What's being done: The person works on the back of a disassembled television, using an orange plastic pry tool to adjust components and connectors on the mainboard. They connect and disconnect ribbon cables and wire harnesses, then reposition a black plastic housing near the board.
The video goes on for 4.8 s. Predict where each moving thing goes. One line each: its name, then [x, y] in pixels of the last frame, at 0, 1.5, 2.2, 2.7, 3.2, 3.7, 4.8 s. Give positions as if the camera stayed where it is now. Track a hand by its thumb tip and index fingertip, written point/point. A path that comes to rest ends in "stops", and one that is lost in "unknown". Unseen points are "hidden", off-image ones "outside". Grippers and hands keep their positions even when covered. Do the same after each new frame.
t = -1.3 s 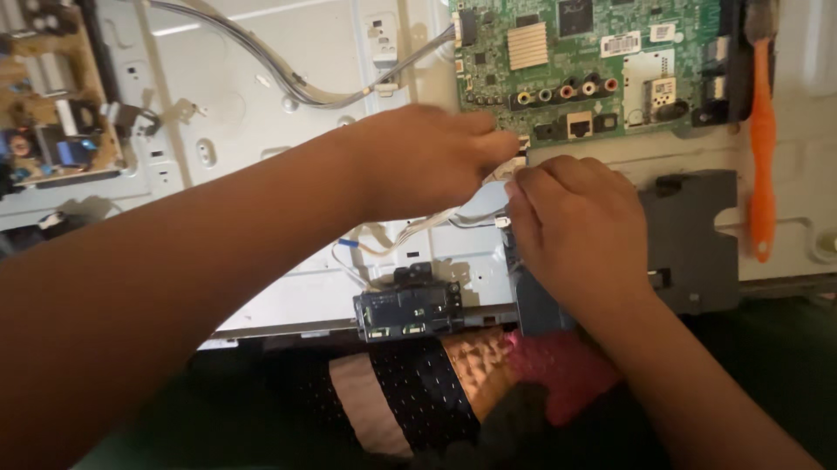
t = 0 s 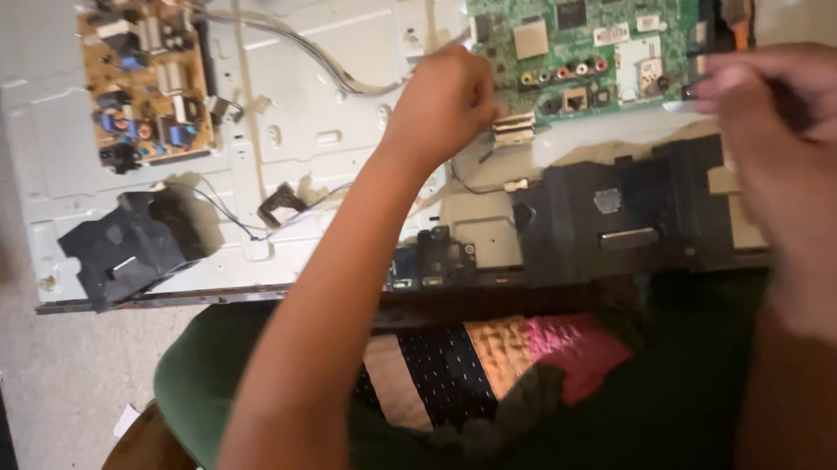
small black plastic module: [281, 205] hidden [240, 190] [216, 130] [228, 111] [252, 158] [252, 158]
left hand: [497, 107]/[469, 99] [224, 145]/[231, 89] [236, 220]/[218, 195] [213, 166]/[180, 149] [219, 130]/[189, 114] [335, 247]/[316, 189] [399, 292]/[385, 245]
right hand: [735, 63]/[724, 56] [708, 96]/[708, 83] [716, 86]/[711, 69] [730, 66]/[722, 52] unknown

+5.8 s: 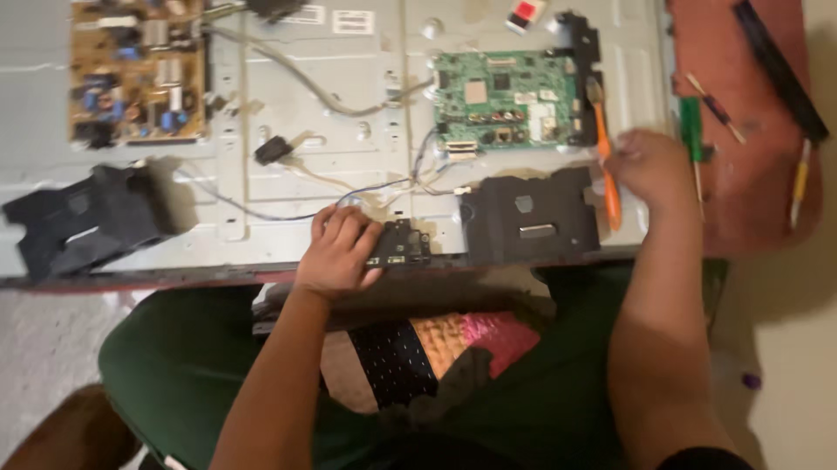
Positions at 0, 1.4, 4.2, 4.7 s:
white ribbon cable with blue tape: [386, 198] [367, 195] hidden [416, 127]
left hand: [377, 270]/[376, 223] [456, 170]/[456, 168] unknown
right hand: [614, 152]/[625, 139] [606, 135]/[615, 136] [579, 132]/[583, 115] [522, 162]/[523, 131]

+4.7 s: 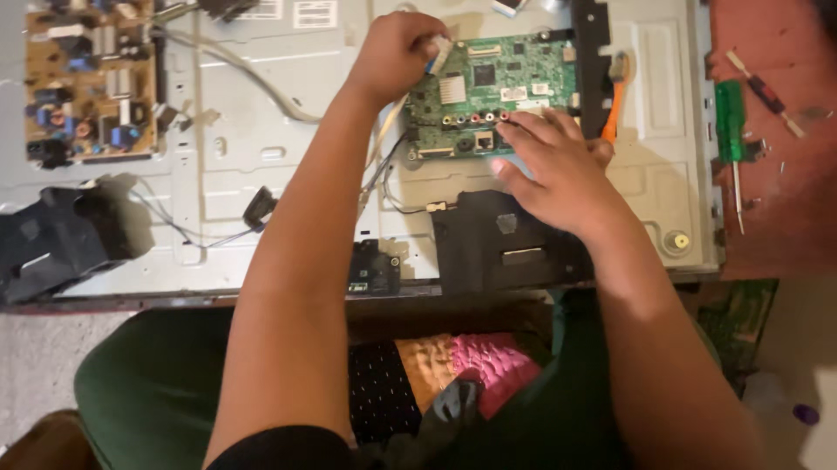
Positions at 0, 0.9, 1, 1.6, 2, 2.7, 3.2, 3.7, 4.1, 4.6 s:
white ribbon cable with blue tape: [386, 128] [325, 203] [321, 201] [344, 200] [340, 197] [336, 198] [335, 198] [330, 203] stops
left hand: [433, 49]/[441, 33] [435, 173]/[449, 150] [432, 182]/[444, 160] [445, 179]/[457, 157] [446, 176]/[458, 157] [444, 174]/[455, 157] [445, 177]/[454, 162] stops
right hand: [500, 170]/[504, 130] [544, 120]/[537, 109] [549, 118]/[541, 107] [593, 101]/[585, 98] [590, 102]/[582, 96] [595, 114]/[580, 108] [592, 117]/[579, 114] [595, 126]/[580, 120] [595, 132]/[584, 130] [591, 146]/[584, 148]

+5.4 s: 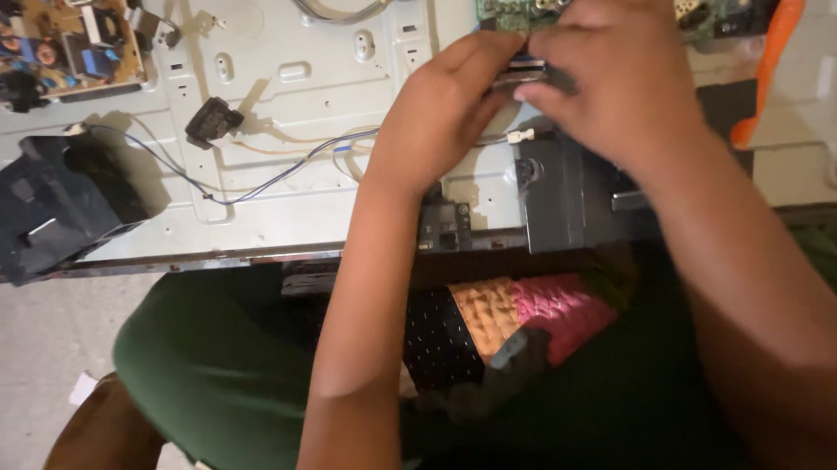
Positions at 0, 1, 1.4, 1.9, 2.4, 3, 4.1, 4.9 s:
white ribbon cable with blue tape: [358, 148] [365, 149] [366, 145] [358, 134] [357, 137] [362, 134] [363, 145] [503, 73]
black plastic speaker housing: [628, 176] [628, 176] [628, 176] [635, 150] [632, 142] [631, 144] [612, 163] [614, 170]
left hand: [508, 98]/[519, 37] [466, 95]/[466, 94] [464, 86]/[459, 90] [470, 76]/[472, 72] [502, 64]/[510, 37] [495, 79]/[509, 28] [487, 93]/[491, 81] [498, 64]/[477, 37]
right hand: [531, 93]/[545, 56] [519, 69]/[513, 62] [523, 68]/[520, 58] [520, 60]/[526, 57] [530, 63]/[533, 56] [530, 62]/[531, 49] [553, 85]/[533, 47] [578, 93]/[530, 63]

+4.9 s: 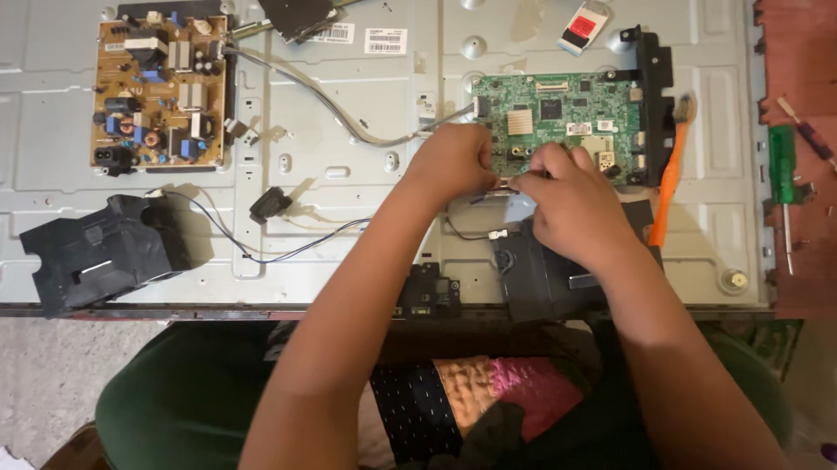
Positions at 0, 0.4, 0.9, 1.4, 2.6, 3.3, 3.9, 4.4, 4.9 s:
orange toothbrush: [671, 172] [671, 172] [671, 172] [770, 148] [634, 117] [682, 131] [651, 143] [774, 217] [666, 179]
white ribbon cable with blue tape: [494, 192] [498, 196] [498, 196] [381, 237] [395, 233] [395, 241] [392, 241] [382, 239] [393, 237]
left hand: [492, 184]/[479, 165] [487, 177]/[488, 159] [486, 178]/[491, 169] [505, 210]/[494, 195] [491, 217]/[494, 211] [495, 217]/[498, 206] [493, 219]/[497, 207] [487, 214]/[483, 194] [490, 226]/[490, 221]
right hand: [548, 209]/[515, 186] [609, 174]/[581, 134] [711, 198]/[719, 193] [725, 174]/[731, 168] [607, 134]/[615, 131] [678, 136]/[677, 136] [646, 148]/[643, 147] [785, 175]/[779, 182] [637, 200]/[648, 201]

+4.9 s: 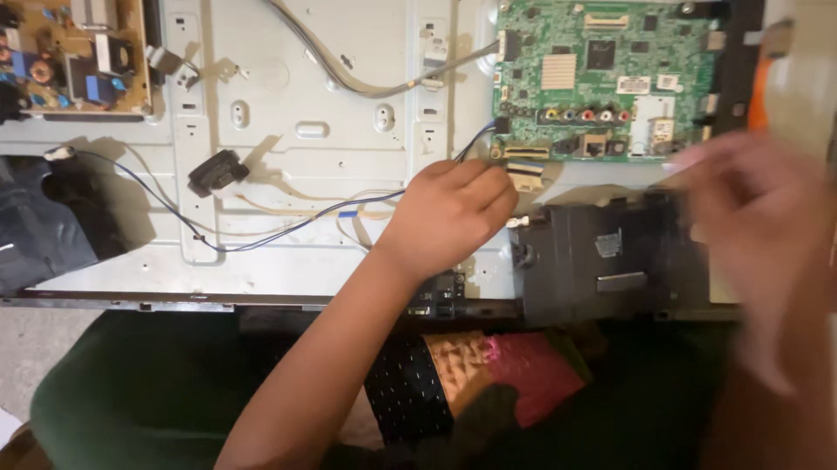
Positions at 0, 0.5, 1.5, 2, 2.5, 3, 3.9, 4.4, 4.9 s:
left hand: [498, 207]/[500, 201] [493, 206]/[500, 192] [493, 204]/[497, 196] [501, 199]/[510, 173] [501, 200]/[511, 175] [502, 201]/[510, 183] [500, 199]/[510, 179] [500, 197]/[507, 175] [502, 197]/[507, 183]
right hand: [683, 172]/[693, 173] [527, 197]/[533, 178] [536, 192]/[534, 185] [538, 191]/[540, 187] [539, 188]/[539, 177] [541, 190]/[542, 185] [539, 183]/[541, 180] stops

